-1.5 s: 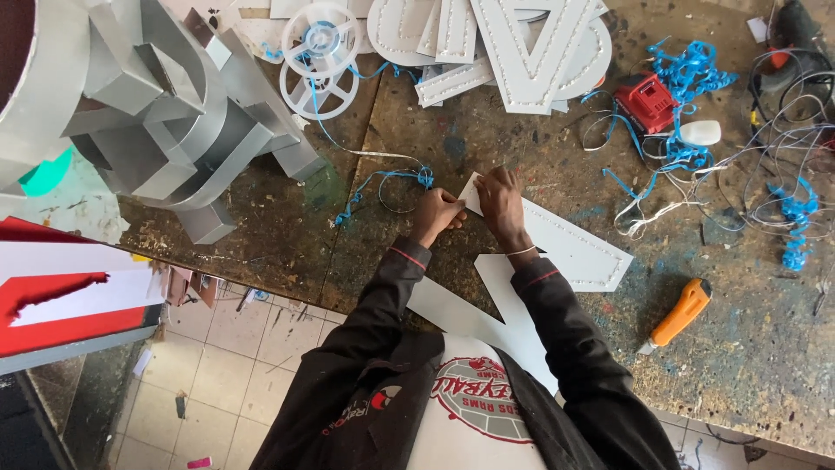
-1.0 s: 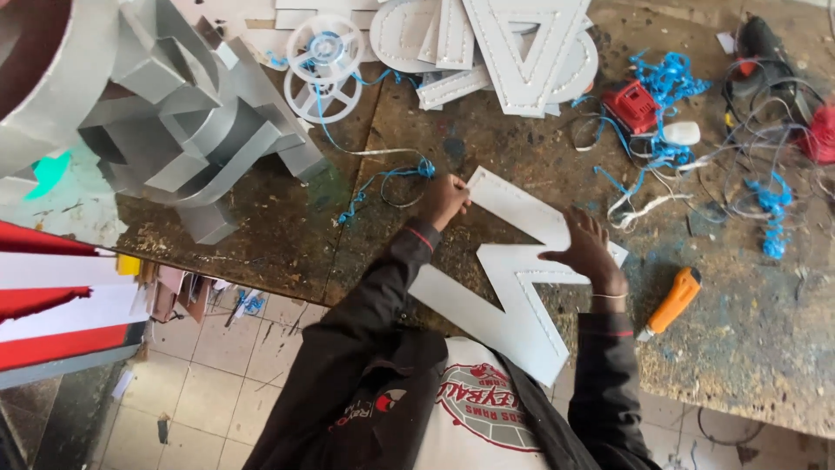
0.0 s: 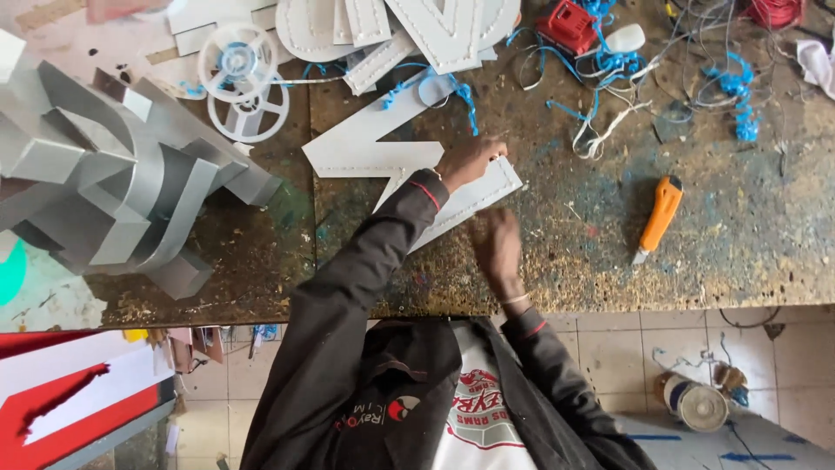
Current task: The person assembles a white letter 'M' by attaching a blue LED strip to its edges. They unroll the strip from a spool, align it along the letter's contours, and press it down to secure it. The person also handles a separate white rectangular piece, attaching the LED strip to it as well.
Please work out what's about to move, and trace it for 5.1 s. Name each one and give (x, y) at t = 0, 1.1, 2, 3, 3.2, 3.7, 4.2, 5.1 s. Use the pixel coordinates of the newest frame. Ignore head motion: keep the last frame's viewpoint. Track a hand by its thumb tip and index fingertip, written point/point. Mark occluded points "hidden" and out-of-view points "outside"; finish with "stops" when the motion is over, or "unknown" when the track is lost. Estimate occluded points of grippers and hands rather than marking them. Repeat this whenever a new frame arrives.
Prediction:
LED strip with blue backing: (457, 94) (460, 136) (348, 246) (368, 216) (353, 233) (365, 223) stops
left hand: (488, 154)/(506, 154) (444, 129)/(436, 130) (278, 265)/(260, 244) (445, 166)/(444, 173) (458, 166)/(460, 162) (444, 164)/(443, 168) (448, 171)/(451, 174) (446, 182)/(447, 183)
right hand: (467, 223)/(475, 215) (489, 160)/(503, 153) (487, 162)/(501, 151) (479, 162)/(489, 154) (481, 157)/(491, 153) (494, 160)/(493, 151) (490, 162)/(499, 158) (485, 183)/(500, 166)

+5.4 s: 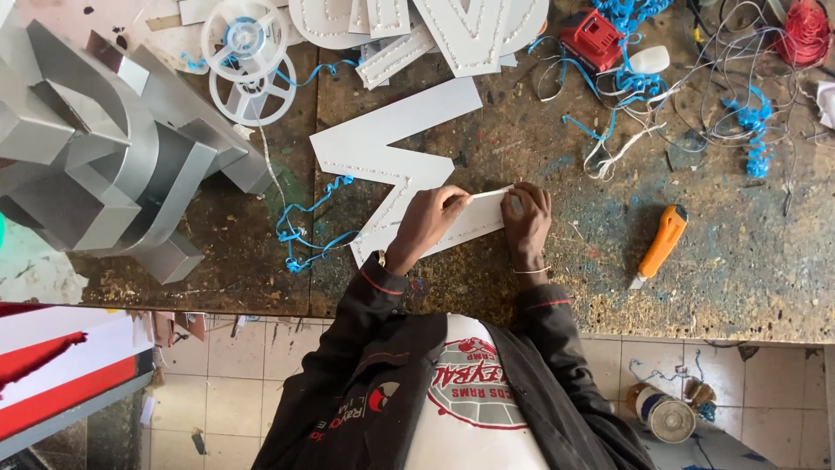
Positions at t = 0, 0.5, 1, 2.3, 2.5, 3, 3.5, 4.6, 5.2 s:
left hand: (467, 200)/(467, 199) (452, 226)/(448, 233) (444, 220)/(438, 223) (445, 222)/(441, 223) (444, 222)/(440, 225) (440, 223)/(437, 234) (441, 221)/(437, 231) (441, 222)/(432, 231) (430, 235)/(419, 243)

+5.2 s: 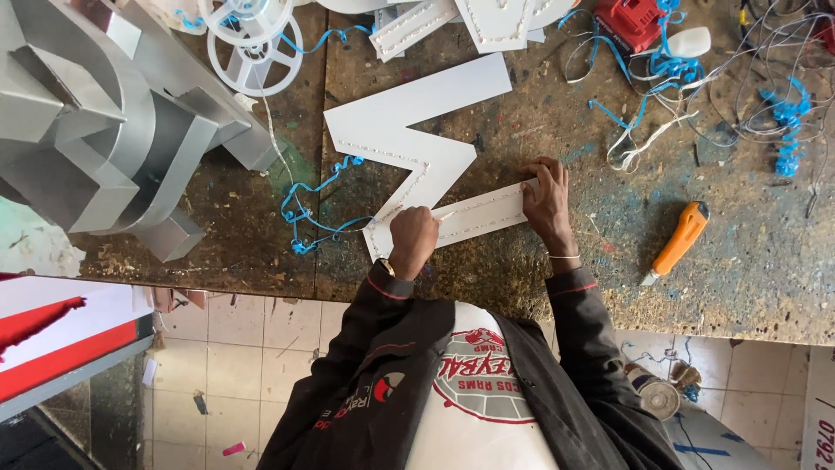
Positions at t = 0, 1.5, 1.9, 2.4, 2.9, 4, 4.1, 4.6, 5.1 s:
white letter M panel: (440, 157) (451, 158) (452, 156) (450, 159) (445, 158) (449, 188) (457, 192) (502, 163) (500, 163)
LED strip with blue backing: (376, 217) (336, 240) (340, 248) (340, 250) (341, 246) (360, 245) (366, 244) (385, 254) (417, 232)
white plastic spool: (245, 8) (245, 8) (245, 8) (245, 8) (245, 8) (245, 8) (245, 8) (296, 81) (330, 129)
left hand: (440, 222)/(427, 230) (407, 235)/(411, 219) (411, 243)/(409, 239) (406, 240)/(408, 246) (404, 232)/(399, 232) (420, 269)/(418, 255) (425, 273)/(423, 259) (355, 281)/(342, 277) (409, 243)/(394, 214)
right hand: (522, 184)/(521, 170) (535, 174)/(544, 175) (522, 178)/(547, 158) (505, 190)/(532, 166) (418, 262)/(439, 218) (424, 312)/(428, 253) (450, 319)/(448, 263) (570, 264)/(569, 224) (588, 232)/(598, 209)

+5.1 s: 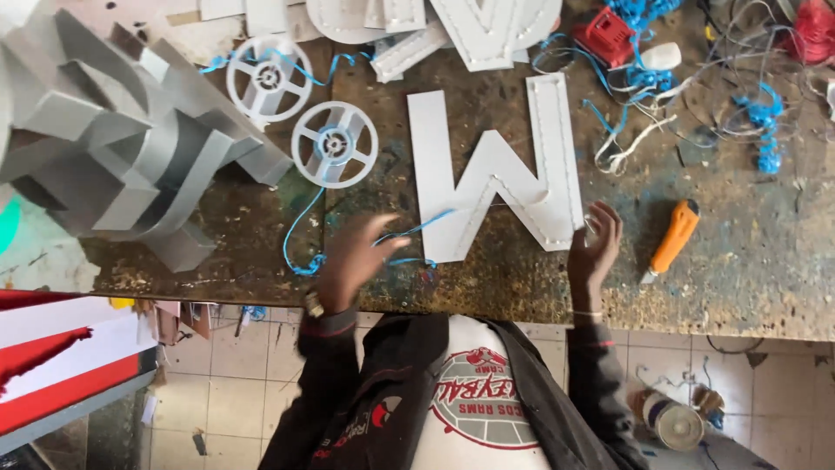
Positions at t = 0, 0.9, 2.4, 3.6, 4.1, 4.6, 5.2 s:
LED strip with blue backing: (417, 227) (432, 237) (438, 273) (431, 270) (431, 269) (428, 269) (494, 290)
left hand: (410, 236)/(395, 213) (560, 200)/(551, 204) (573, 257)/(581, 267) (570, 262)/(568, 269) (572, 264)/(571, 261) (567, 274)/(567, 283) (485, 310)/(479, 305)
right hand: (582, 227)/(590, 203) (574, 194)/(571, 190) (560, 203)/(550, 196) (550, 211)/(562, 202) (529, 230)/(540, 219) (550, 219)/(548, 197) (571, 233)/(540, 214)

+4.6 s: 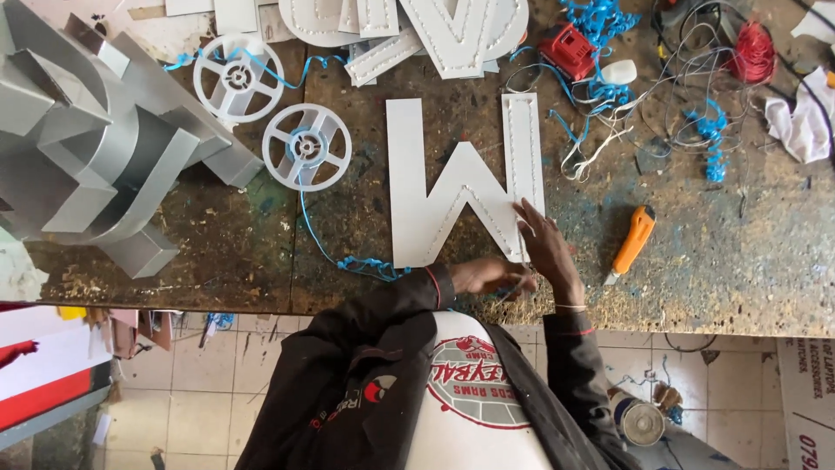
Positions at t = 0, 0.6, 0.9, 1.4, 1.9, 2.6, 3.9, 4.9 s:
LED strip with blue backing: (399, 273) (464, 293) (396, 276) (368, 210) (379, 238) (393, 250) (397, 189) (402, 171)
left hand: (533, 276)/(534, 286) (455, 313)/(449, 308) (372, 283)/(361, 293) (323, 239)/(316, 216) (498, 257)/(498, 241) (534, 276)/(502, 256) (474, 191)/(474, 192) (484, 160)/(481, 159)
right hand: (517, 223)/(515, 202) (537, 236)/(507, 218) (517, 241)/(509, 222) (522, 230)/(516, 217) (536, 223)/(521, 216) (514, 226)/(509, 228) (524, 215)/(525, 216) (521, 216)/(520, 213)

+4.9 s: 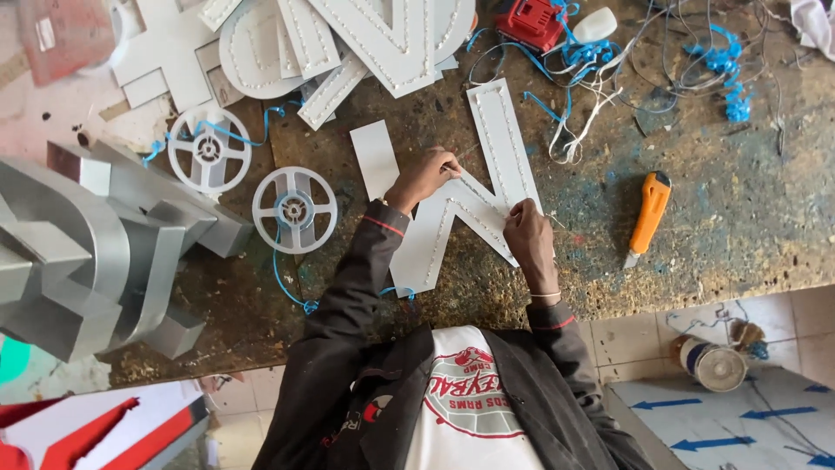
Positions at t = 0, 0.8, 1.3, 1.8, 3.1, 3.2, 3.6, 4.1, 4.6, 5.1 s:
LED strip with blue backing: (378, 205) (385, 200) (389, 200) (397, 205) (360, 194) (361, 182) (365, 189) (373, 198) stops
left hand: (459, 173)/(456, 172) (459, 171)/(458, 172) (456, 173)/(455, 171) (437, 169)/(435, 160) (423, 157)/(422, 141) (429, 151)/(423, 152) (430, 166)/(429, 164) stops
right hand: (513, 220)/(511, 217) (514, 222)/(512, 217) (511, 224)/(509, 221) (505, 229)/(506, 219) (439, 163)/(448, 160) (439, 163)/(447, 159) (444, 162)/(447, 155) (442, 158)/(448, 156) stops

